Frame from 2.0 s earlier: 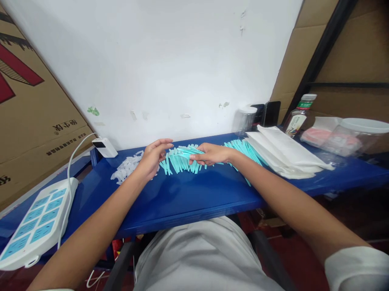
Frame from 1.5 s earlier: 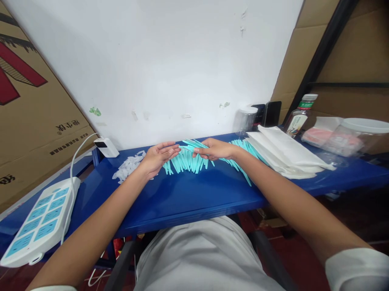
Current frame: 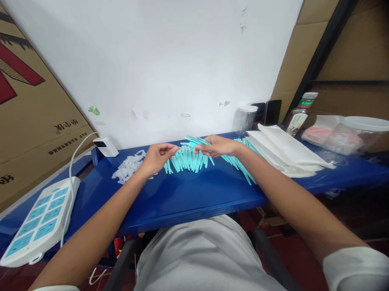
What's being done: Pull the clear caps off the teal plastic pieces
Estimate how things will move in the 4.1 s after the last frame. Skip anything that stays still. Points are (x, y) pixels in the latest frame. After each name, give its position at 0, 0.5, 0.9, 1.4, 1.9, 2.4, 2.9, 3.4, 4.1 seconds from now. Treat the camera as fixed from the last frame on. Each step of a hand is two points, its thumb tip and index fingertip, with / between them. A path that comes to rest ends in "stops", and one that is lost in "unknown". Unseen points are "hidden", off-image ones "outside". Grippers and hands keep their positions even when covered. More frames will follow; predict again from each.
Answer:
left hand: (181, 149)/(180, 150) (177, 145)/(176, 144) (179, 147)/(178, 146) (181, 152)/(181, 150) (181, 151)/(181, 149) (178, 147)/(178, 146) (181, 153)/(180, 151) (178, 146)/(177, 147) (170, 140)/(166, 142)
right hand: (197, 147)/(197, 155) (197, 148)/(197, 156) (197, 150)/(197, 159) (197, 155)/(196, 162) (197, 155)/(196, 162) (199, 150)/(199, 160) (199, 154)/(201, 162) (196, 151)/(196, 161) (197, 149)/(197, 160)

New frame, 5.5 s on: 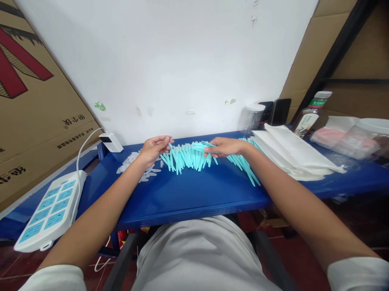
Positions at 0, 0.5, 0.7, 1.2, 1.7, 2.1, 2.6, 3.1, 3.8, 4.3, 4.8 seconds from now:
bunch of teal plastic pieces: (202, 147) (202, 146) (202, 146) (200, 145) (196, 150) (195, 151) (195, 152) (196, 158) (196, 157) (198, 150) (197, 151)
left hand: (171, 139)/(172, 139) (167, 155)/(161, 156) (162, 167)/(162, 164) (172, 152)/(169, 153) (180, 146)/(180, 146) (183, 151)/(182, 148) (183, 153)/(183, 150) (186, 157)/(186, 155) (186, 154)/(189, 150) (156, 169)/(155, 166) (167, 161)/(163, 161)
right hand: (203, 152)/(207, 159) (201, 150)/(206, 158) (200, 149)/(206, 157) (200, 148)/(202, 158) (198, 154)/(200, 164) (199, 156)/(201, 166) (199, 157)/(200, 167) (197, 161)/(197, 172) (196, 162)/(196, 172) (198, 151)/(205, 160) (195, 150)/(203, 153)

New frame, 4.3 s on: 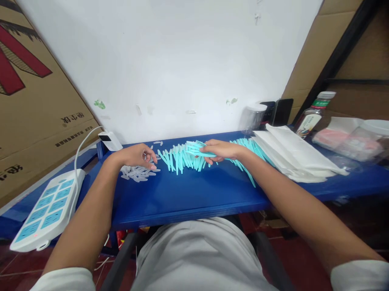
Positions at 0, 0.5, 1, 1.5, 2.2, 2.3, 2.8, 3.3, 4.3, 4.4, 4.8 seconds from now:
left hand: (156, 168)/(155, 164) (167, 160)/(163, 160) (181, 146)/(179, 145) (182, 146)/(179, 146) (181, 149)/(181, 146) (181, 149)/(181, 148) (181, 149)/(180, 147) (185, 152)/(185, 150) (156, 177)/(153, 174) (160, 171)/(156, 170) (180, 147)/(178, 145)
right hand: (198, 150)/(205, 159) (196, 149)/(204, 152) (194, 147)/(196, 148) (195, 147)/(199, 151) (195, 149)/(197, 148) (195, 150)/(196, 146) (195, 150)/(197, 149) (194, 151)/(196, 151) (198, 144)/(207, 147) stops

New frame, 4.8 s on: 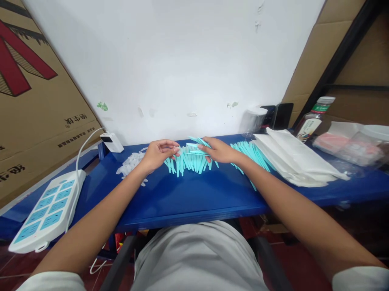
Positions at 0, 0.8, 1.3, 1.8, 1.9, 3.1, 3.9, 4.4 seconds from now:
left hand: (181, 150)/(179, 148) (184, 149)/(182, 151) (183, 148)/(183, 150) (183, 148)/(182, 150) (183, 148)/(182, 150) (190, 156)/(187, 158) (153, 175)/(149, 171) (174, 160)/(171, 158)
right hand: (198, 146)/(206, 149) (199, 144)/(203, 144) (202, 139)/(205, 138) (204, 139)/(206, 136) (204, 139)/(206, 136) (198, 145)/(201, 142) (202, 138)/(206, 137) (200, 142)/(204, 141)

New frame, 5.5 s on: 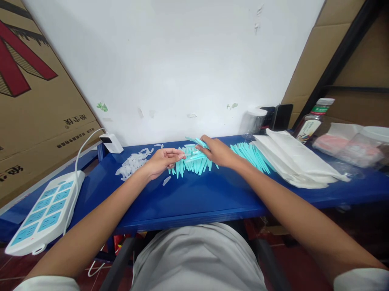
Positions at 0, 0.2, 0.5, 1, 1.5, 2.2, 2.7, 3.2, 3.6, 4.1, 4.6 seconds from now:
small clear cap: (167, 180) (167, 180) (167, 180) (167, 180) (167, 180) (167, 180) (163, 181) (179, 155) (185, 151) hidden hidden
left hand: (186, 157)/(184, 156) (187, 158)/(186, 155) (189, 157)/(185, 153) (190, 159)/(187, 156) (187, 159)/(189, 156) (183, 160)/(181, 160) (170, 183)/(164, 184) (181, 152)/(178, 154) (186, 152)/(181, 156) (192, 159)/(187, 161) (195, 160)/(190, 162)
right hand: (197, 147)/(202, 148) (197, 148)/(202, 148) (196, 148)/(201, 148) (195, 149)/(198, 148) (193, 152)/(195, 150) (193, 152)/(193, 148) (197, 146)/(201, 146) (197, 147)/(200, 146) (200, 143)/(202, 142) (197, 148)/(199, 143) (193, 151)/(195, 146)

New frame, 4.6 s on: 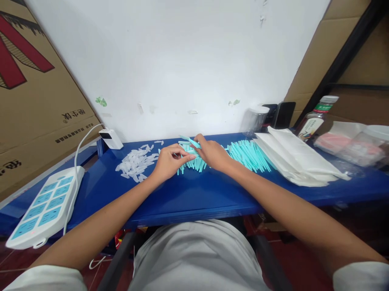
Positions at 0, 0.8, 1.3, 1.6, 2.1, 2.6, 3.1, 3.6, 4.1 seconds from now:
bunch of teal plastic pieces: (193, 148) (198, 157) (203, 166) (203, 169) stops
left hand: (195, 157)/(190, 159) (156, 158)/(153, 154) (161, 161)/(153, 164) (166, 157)/(162, 157) (186, 160)/(185, 158) (189, 164)/(188, 160) (189, 162)/(187, 159) (192, 163)/(192, 160) (189, 163)/(193, 160)
right hand: (193, 148)/(195, 143) (195, 157)/(205, 162) (199, 169)/(214, 171) (200, 171)/(213, 172) (201, 170)/(210, 178) (200, 168)/(209, 178) (200, 166)/(208, 177) (197, 168)/(197, 179) (198, 171)/(197, 179)

